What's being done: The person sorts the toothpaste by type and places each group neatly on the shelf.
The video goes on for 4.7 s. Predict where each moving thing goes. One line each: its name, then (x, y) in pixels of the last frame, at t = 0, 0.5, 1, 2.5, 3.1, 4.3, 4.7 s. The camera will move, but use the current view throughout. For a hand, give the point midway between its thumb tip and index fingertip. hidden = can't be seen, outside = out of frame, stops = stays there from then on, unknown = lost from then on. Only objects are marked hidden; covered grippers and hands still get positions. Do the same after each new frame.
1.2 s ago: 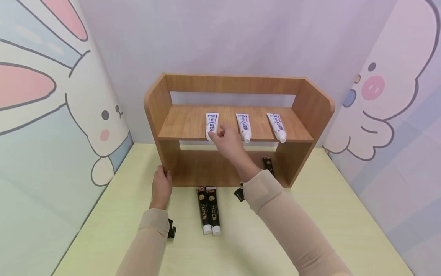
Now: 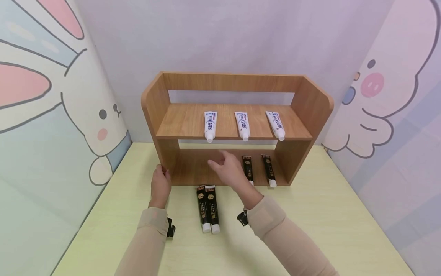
right hand: (213, 156) (214, 167) (214, 181) (215, 207) (213, 216) (215, 213) (217, 210)

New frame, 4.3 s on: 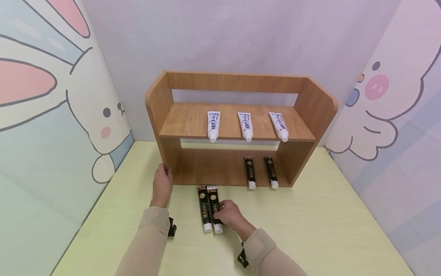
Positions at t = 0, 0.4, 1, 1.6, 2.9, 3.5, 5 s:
black toothpaste tube: (215, 209) (217, 206) (221, 197) (225, 185) (228, 174) stops
right hand: (216, 214) (219, 210) (223, 200) (228, 189) (229, 176) stops

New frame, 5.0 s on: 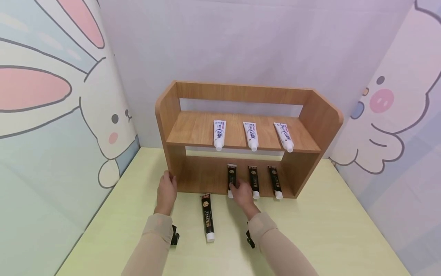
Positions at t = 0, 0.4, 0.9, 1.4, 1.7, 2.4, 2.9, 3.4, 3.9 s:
right hand: (234, 183) (233, 185) (233, 188) (229, 191) (225, 195) (216, 206) (211, 214) (210, 221) (209, 224)

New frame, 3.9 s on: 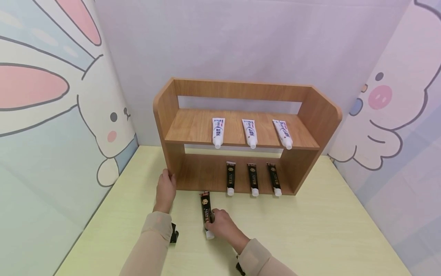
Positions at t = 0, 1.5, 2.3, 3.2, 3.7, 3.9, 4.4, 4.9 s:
black toothpaste tube: (207, 215) (207, 213) (206, 199) (207, 184) (207, 180) stops
right hand: (209, 221) (208, 220) (207, 204) (207, 188) (208, 183) stops

